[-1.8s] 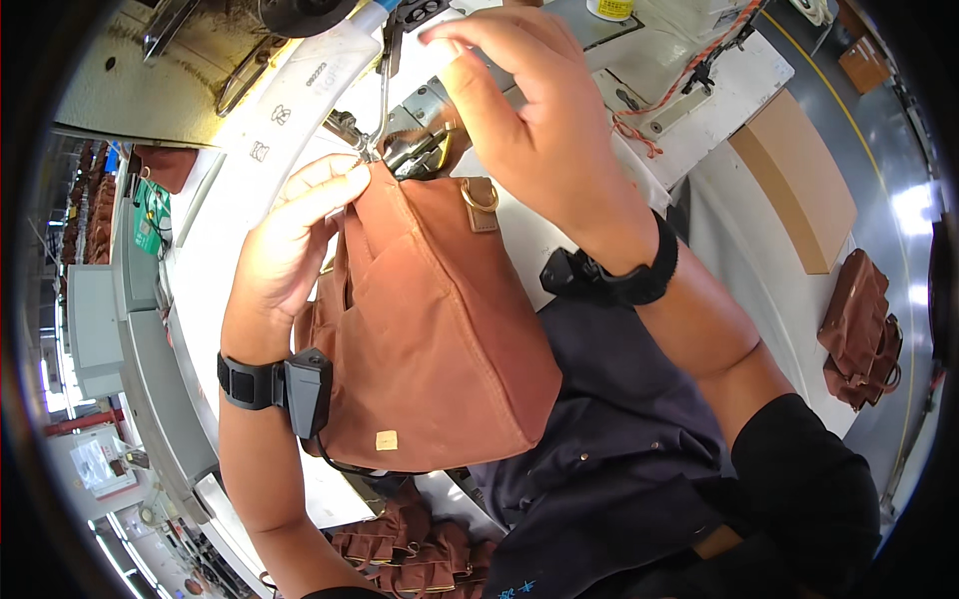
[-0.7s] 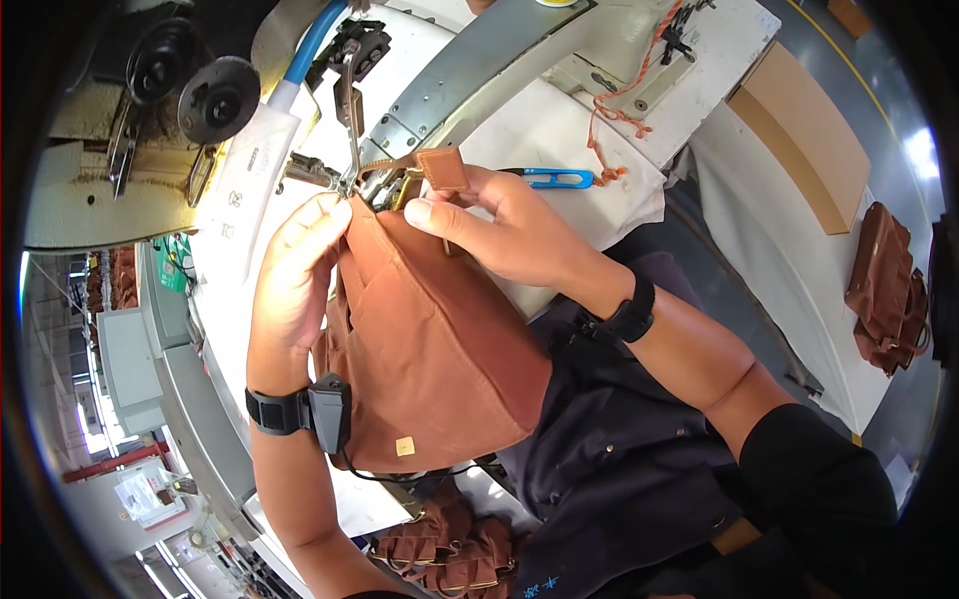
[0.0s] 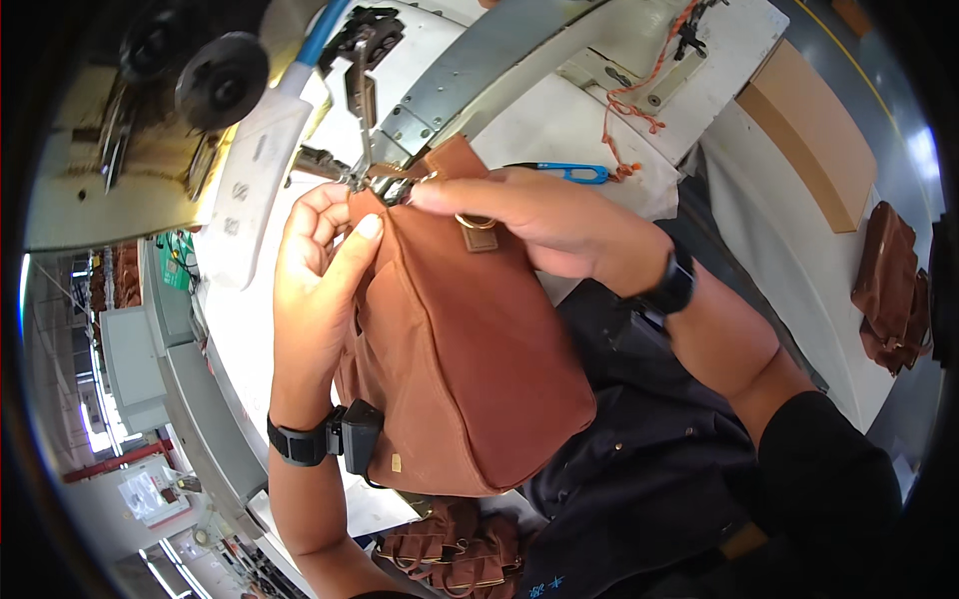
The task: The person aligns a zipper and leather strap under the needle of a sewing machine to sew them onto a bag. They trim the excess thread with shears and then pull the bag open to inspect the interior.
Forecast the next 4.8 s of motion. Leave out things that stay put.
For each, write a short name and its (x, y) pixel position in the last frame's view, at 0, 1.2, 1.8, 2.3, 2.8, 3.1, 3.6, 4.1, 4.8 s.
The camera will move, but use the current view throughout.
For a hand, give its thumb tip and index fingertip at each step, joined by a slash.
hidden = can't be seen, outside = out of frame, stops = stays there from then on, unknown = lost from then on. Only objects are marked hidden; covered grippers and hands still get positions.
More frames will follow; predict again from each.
brown leather bag: (462, 347) (460, 318) (469, 315) (462, 319) (465, 318) (452, 316) stops
brass zipper with leather end tab: (442, 165) (462, 161) (449, 132) (436, 128) (428, 116) (427, 109) (424, 111) (423, 108) (409, 108)
left hand: (370, 221)/(354, 189) (512, 372)/(394, 224) (501, 368)/(390, 221) (477, 371)/(380, 219) (472, 363)/(390, 219) (448, 371)/(384, 221) (444, 364)/(382, 213) (437, 343)/(366, 212) (439, 338)/(373, 210)
right hand: (420, 189)/(413, 217) (449, 227)/(409, 208) (449, 192)/(431, 195) (432, 185)/(430, 199) (426, 188)/(426, 183) (411, 172)/(413, 164) (405, 148)/(423, 152) (434, 90)/(457, 72) (479, 117)/(478, 101)

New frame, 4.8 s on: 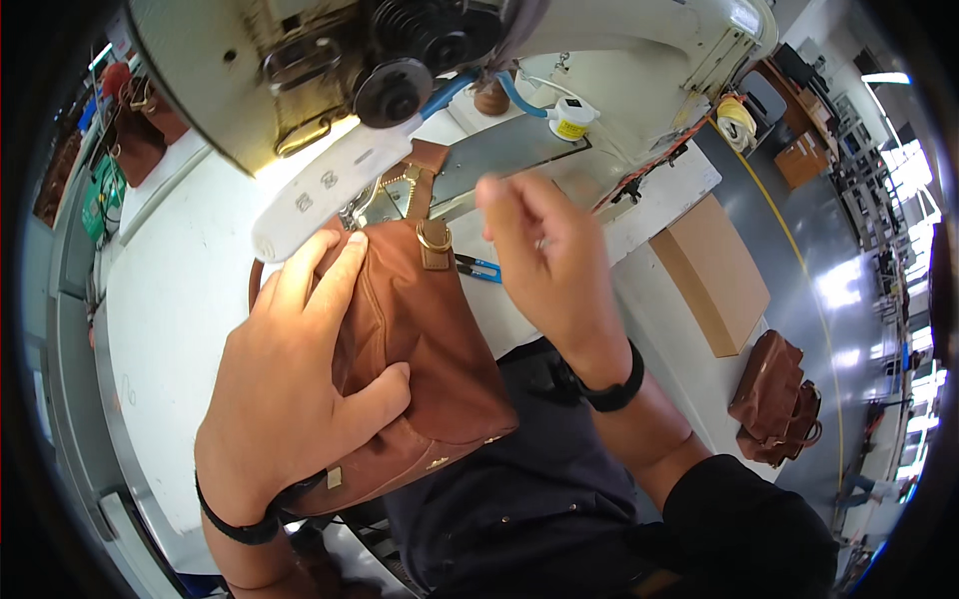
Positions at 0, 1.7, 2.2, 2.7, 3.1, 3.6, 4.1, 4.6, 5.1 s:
brown leather bag: (397, 352) (399, 368) (408, 371) (414, 364) stops
left hand: (382, 374)/(360, 245) (339, 234)/(345, 235) (339, 235)/(349, 234) (336, 239)/(353, 203) (337, 224)/(348, 224) (336, 221)/(347, 223) (331, 230)/(357, 213) stops
right hand: (474, 205)/(469, 191) (400, 223)/(428, 211) (395, 214)/(440, 212) (396, 214)/(420, 197) (406, 215)/(408, 180) (403, 209)/(404, 184) (407, 215)/(407, 190) (394, 215)/(415, 197) (403, 214)/(402, 189)

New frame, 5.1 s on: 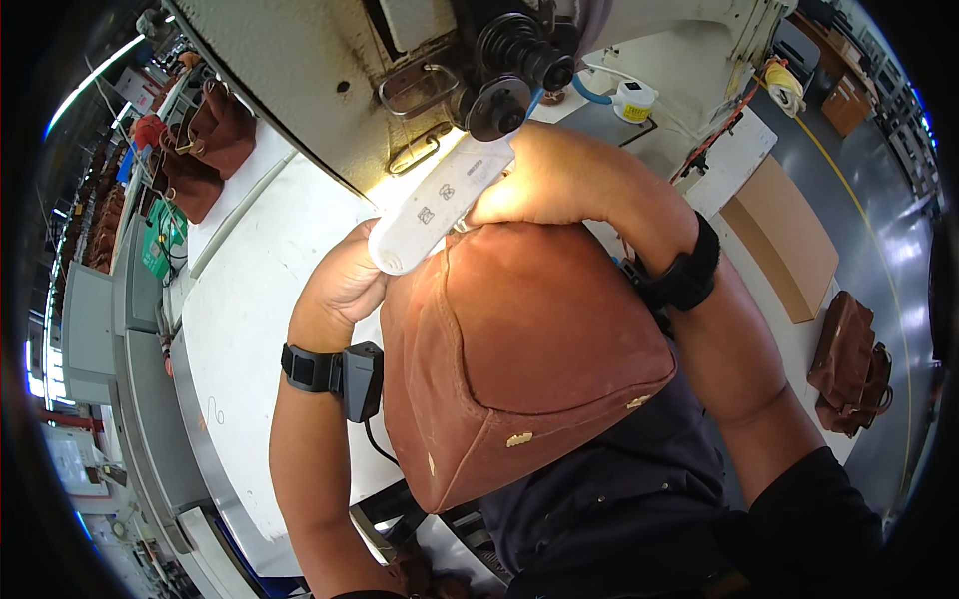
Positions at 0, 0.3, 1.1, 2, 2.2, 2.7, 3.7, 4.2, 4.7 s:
brown leather bag: (512, 353) (511, 352) (446, 354) (366, 300) (378, 301) (370, 302) (370, 297) (382, 295) (378, 296)
brass zipper with leather end tab: hidden hidden (511, 194) (519, 227) (529, 221) (551, 218) (551, 218) (551, 218) (546, 246)
left hand: (417, 236)/(436, 216) (414, 233)/(435, 214) (299, 235)/(301, 209) (437, 312)/(415, 245) (442, 308)/(425, 248) (448, 293)/(446, 241) (416, 303)/(449, 246) (423, 315)/(447, 248) (438, 315)/(448, 249)
right hand: (485, 215)/(478, 191) (486, 213)/(477, 190) (492, 292)/(509, 275) (461, 301)/(482, 291) (475, 307)/(485, 294) outside (504, 258)/(468, 212) (509, 280)/(499, 254) (477, 293)/(447, 262)

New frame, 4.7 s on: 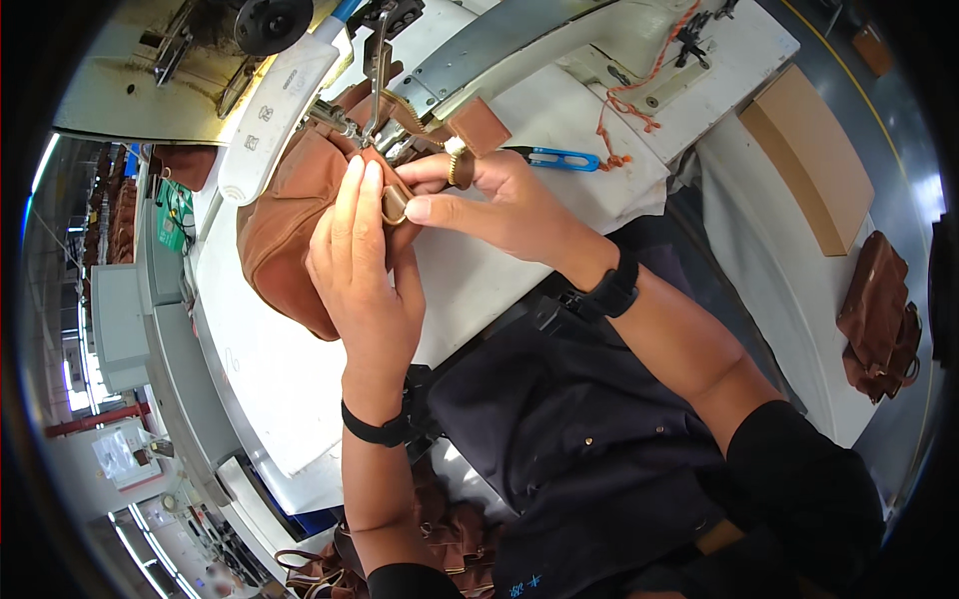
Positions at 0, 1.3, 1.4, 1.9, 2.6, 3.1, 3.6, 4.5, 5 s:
brown leather bag: (315, 225) (320, 231) (322, 228) (325, 218) (330, 202) (323, 204) (320, 200) (330, 195) (335, 183)
brass zipper with leather end tab: (462, 142) (444, 120) (446, 116) (443, 112) (429, 129) (423, 142) (427, 140) (435, 141) (438, 143)
left hand: (392, 235)/(375, 164) (406, 241)/(363, 167) (409, 239)/(363, 168) (412, 224)/(360, 161) (372, 188)/(346, 170) (369, 184)/(362, 200) (372, 167)/(368, 185) (362, 185)/(351, 169) (368, 184)/(352, 155)
right hand: (415, 207)/(386, 178) (417, 192)/(386, 177) (417, 190)/(388, 178) (410, 179)/(398, 185) (411, 183)/(415, 193) (409, 180)/(412, 168) (407, 176)/(413, 169) (411, 187)/(422, 174) (412, 188)/(426, 176)

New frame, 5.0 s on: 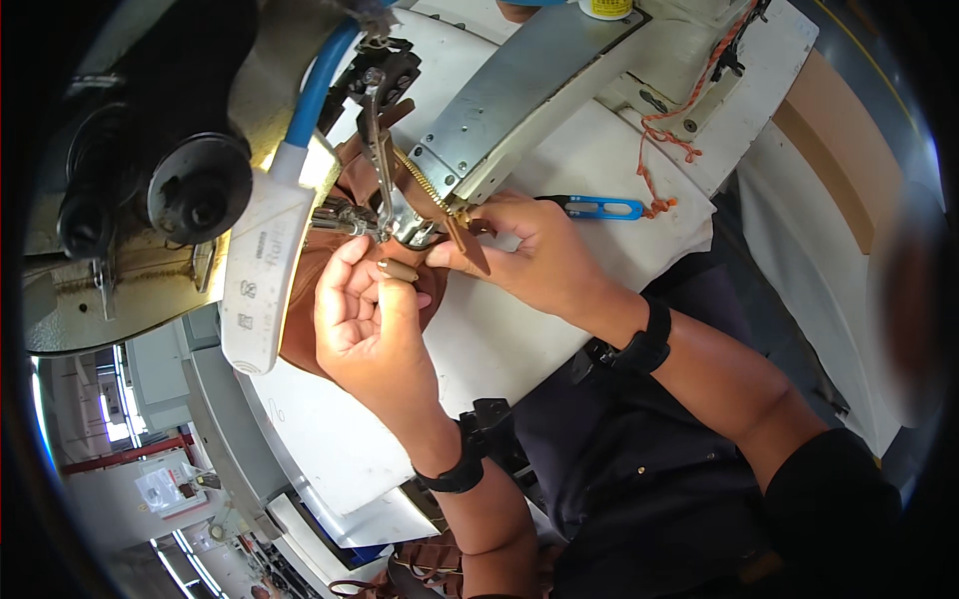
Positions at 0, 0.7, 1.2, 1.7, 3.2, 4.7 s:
brass zipper with leather end tab: (457, 228) (460, 227) (451, 206) (446, 196) (419, 189) (440, 171)
left hand: (387, 269)/(364, 238) (379, 266)/(364, 236) (364, 254)/(362, 231) (356, 249)/(370, 235) (347, 249)/(364, 246) (416, 282)/(402, 251)
right hand: (436, 264)/(449, 244) (429, 262)/(446, 246) (420, 258)/(445, 256) (415, 254)/(434, 256) (426, 269)/(447, 251) (427, 256)/(462, 251)

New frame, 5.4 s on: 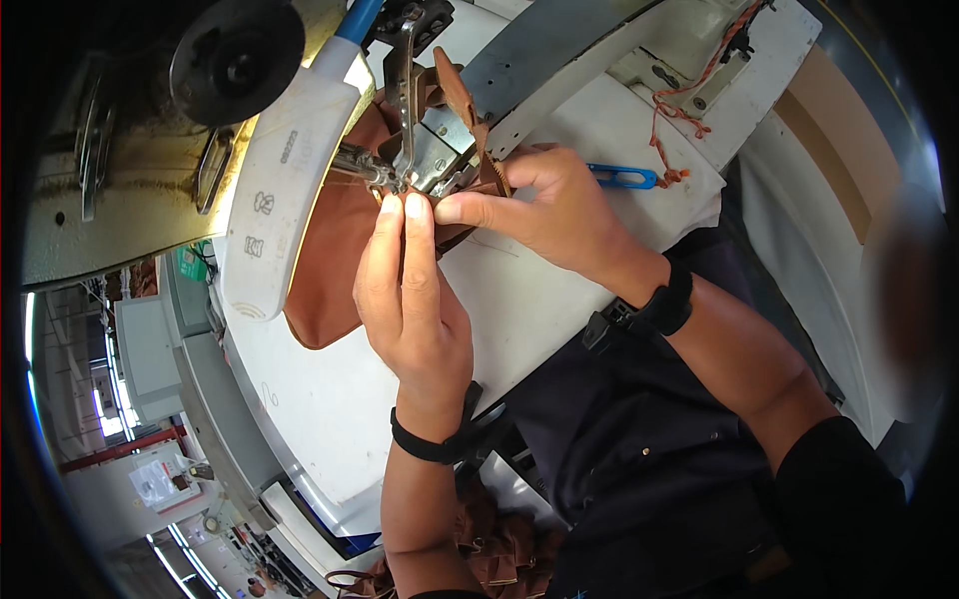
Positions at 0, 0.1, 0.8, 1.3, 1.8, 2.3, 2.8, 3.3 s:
brown leather bag: (360, 240) (360, 241) (359, 228) (372, 234) (376, 228) (348, 237) (352, 229) (346, 240)
brass zipper with leather end tab: (474, 127) (476, 128) (453, 122) (444, 117) (450, 105) (431, 83) (433, 122) (453, 139)
left hand: (419, 247)/(415, 200) (420, 246)/(414, 199) (406, 232)/(386, 200) (390, 224)/(377, 192) (383, 212)/(375, 195) (428, 256)/(405, 215) (417, 254)/(412, 206) (413, 261)/(407, 206)
right hand: (444, 214)/(469, 215) (443, 211)/(468, 216) (443, 206)/(455, 207) (440, 202)/(478, 224) (438, 178)/(506, 214) (448, 169)/(419, 148) (455, 155)/(446, 102) (429, 168)/(447, 91)

